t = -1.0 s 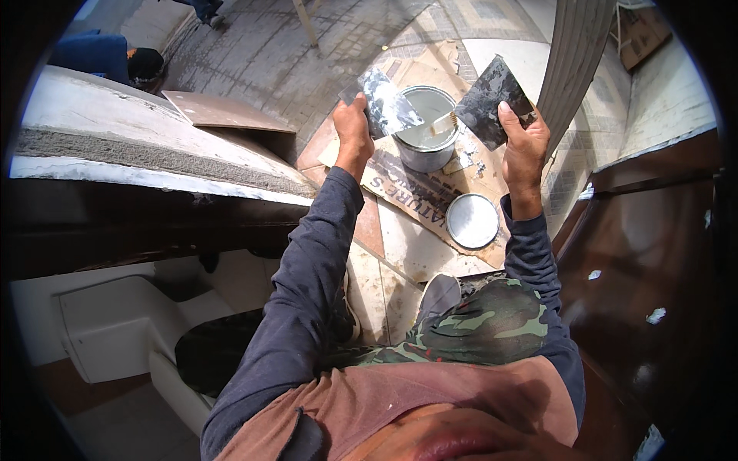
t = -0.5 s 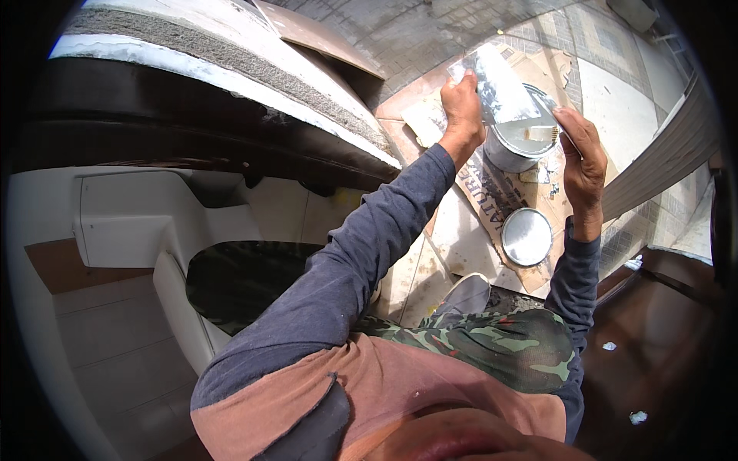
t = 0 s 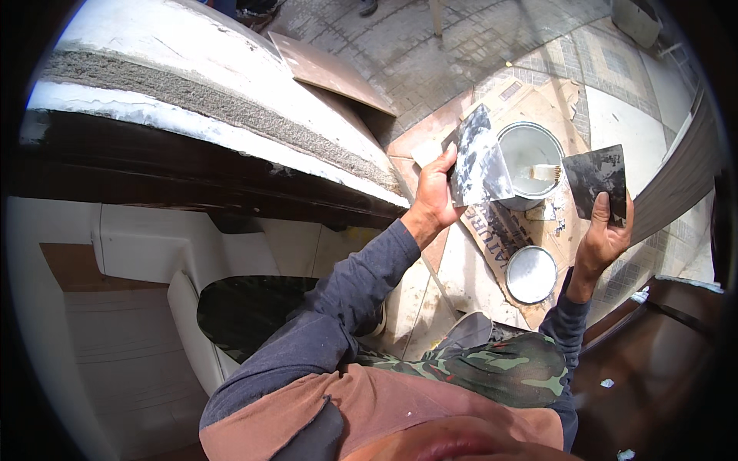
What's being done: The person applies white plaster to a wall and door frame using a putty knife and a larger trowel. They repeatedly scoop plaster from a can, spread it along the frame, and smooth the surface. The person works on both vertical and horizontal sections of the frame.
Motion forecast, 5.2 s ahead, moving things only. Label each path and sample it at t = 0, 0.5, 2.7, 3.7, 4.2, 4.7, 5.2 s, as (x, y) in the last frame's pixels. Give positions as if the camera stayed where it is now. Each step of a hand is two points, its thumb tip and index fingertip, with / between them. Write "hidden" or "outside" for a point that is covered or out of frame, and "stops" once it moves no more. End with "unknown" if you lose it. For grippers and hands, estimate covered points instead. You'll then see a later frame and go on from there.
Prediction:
plaster-smeared metal scraper blade: (477, 161) (489, 197) (408, 132) (413, 123) (481, 150) (496, 146) (502, 158)
dark metal scraper blade: (597, 184) (546, 176) (451, 99) (450, 83) (526, 134) (532, 151) (540, 157)
round metal can lid: (530, 274) (530, 274) (575, 164) (523, 163) (534, 163) stops
left hand: (451, 145)/(472, 143) (469, 172)/(493, 172) (390, 130)/(410, 122) (386, 121)/(405, 108) (463, 134)/(479, 133) (490, 138)/(492, 138) (491, 157)/(486, 160)
right hand: (598, 188)/(602, 172) (553, 193)/(549, 179) (568, 209)/(566, 202) (495, 128)/(511, 98) (591, 149)/(599, 142) (563, 193)/(562, 185) (543, 221)/(555, 214)

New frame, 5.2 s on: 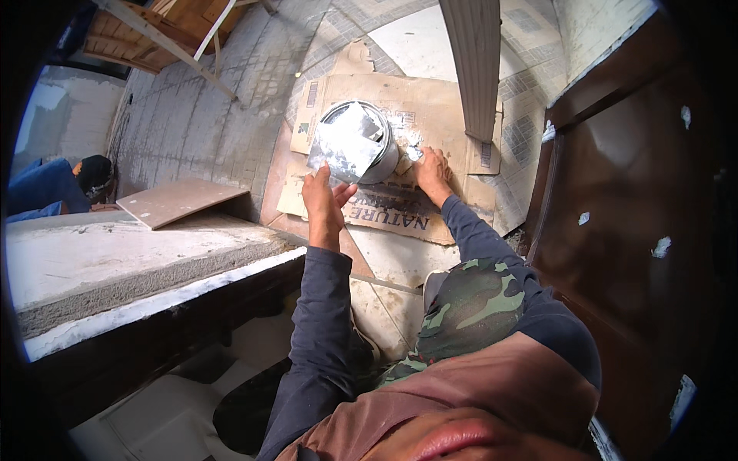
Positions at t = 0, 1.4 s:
plaster-smeared metal scraper blade: (343, 151) (147, 73)
left hand: (322, 162)/(325, 166) outside
right hand: (417, 163)/(422, 150) outside

